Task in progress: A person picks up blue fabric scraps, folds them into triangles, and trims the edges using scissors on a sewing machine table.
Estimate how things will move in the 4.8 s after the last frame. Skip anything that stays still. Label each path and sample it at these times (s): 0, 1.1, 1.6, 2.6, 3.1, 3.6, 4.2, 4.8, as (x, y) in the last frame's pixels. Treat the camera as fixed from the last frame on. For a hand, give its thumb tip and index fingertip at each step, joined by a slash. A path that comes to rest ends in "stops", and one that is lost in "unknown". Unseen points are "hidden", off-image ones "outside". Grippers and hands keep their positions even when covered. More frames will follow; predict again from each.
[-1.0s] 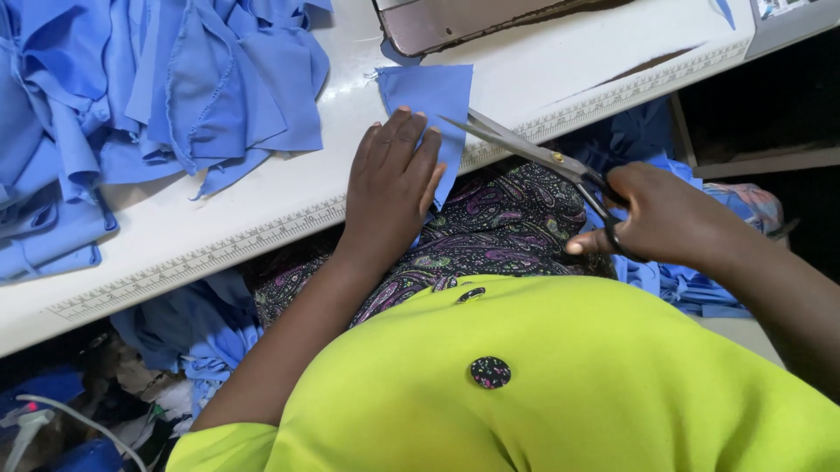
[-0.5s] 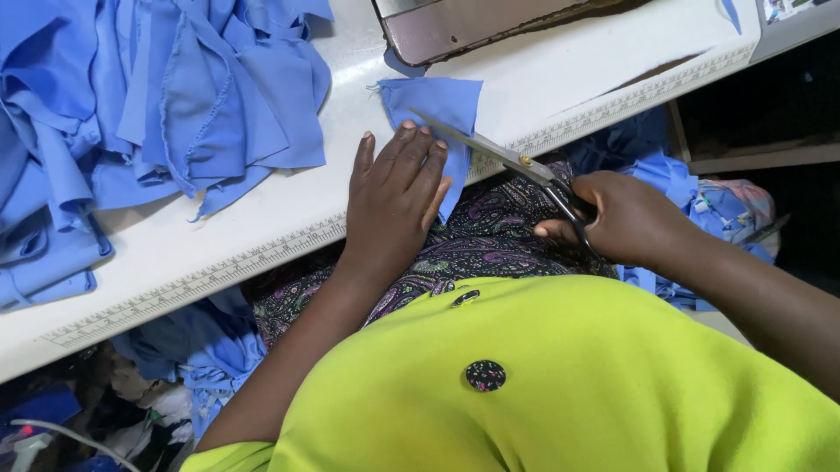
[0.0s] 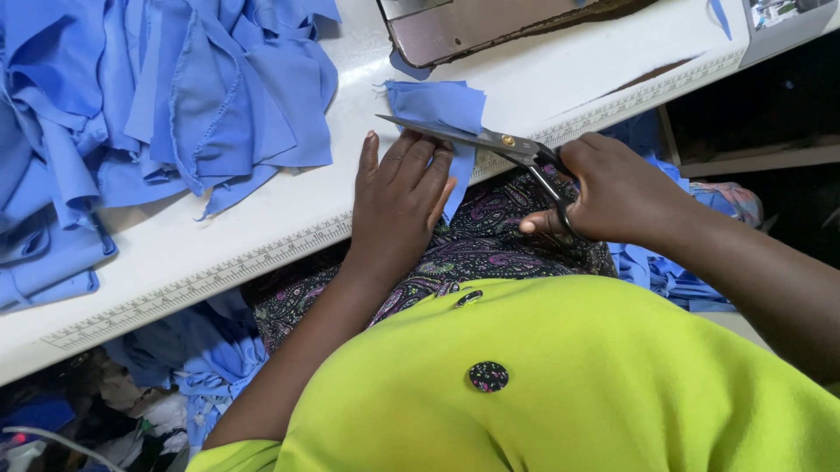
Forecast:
black-handled metal scissors: (508, 142) (477, 130) (693, 179) outside stops
blue fabric triangle: (444, 121) (442, 125) (486, 160) (707, 72) outside outside stops
left hand: (454, 179)/(449, 147) (456, 182)/(450, 151) (465, 180)/(460, 149) (550, 68)/(535, 60) (469, 119)/(449, 85) (459, 121)/(455, 104) (151, 56)/(137, 69) outside
right hand: (518, 231)/(567, 184) (497, 197)/(541, 203) (647, 214)/(629, 249) (567, 118)/(551, 80) outside (530, 48)/outside (502, 108)/(499, 85) (474, 183)/(461, 175)

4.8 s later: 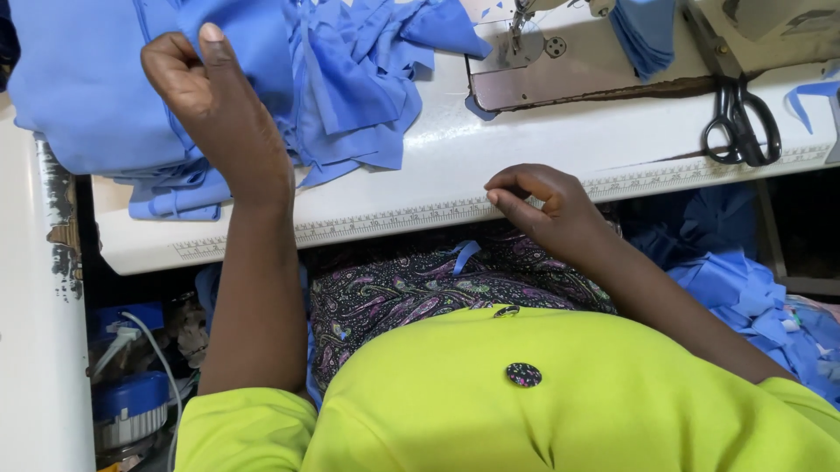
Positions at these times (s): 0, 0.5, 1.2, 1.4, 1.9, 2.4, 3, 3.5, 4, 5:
blue fabric triangle: (249, 55) (543, 142) (490, 151) (506, 143) (497, 152) (508, 141) stops
blue fabric triangle: (344, 85) (344, 85) (344, 85) (344, 85) (344, 85) (345, 75) (495, 187) (481, 160) (475, 149) (494, 145)
left hand: (202, 37)/(203, 69) (491, 179)/(473, 157) (450, 143)/(435, 152) (456, 147)/(440, 150) (462, 146)/(440, 147) (294, 41)/(294, 53) (480, 145)/(484, 116) (428, 138)/(427, 135) (435, 206)/(440, 200) (486, 169)/(483, 159)
right hand: (494, 198)/(488, 192) (533, 129)/(530, 131) (547, 149)/(560, 140) (446, 219)/(456, 165) (525, 188)/(556, 135) (579, 180)/(578, 157) (499, 175)/(491, 173) (561, 171)/(556, 158) (538, 149)/(529, 148) (536, 154)/(523, 149)

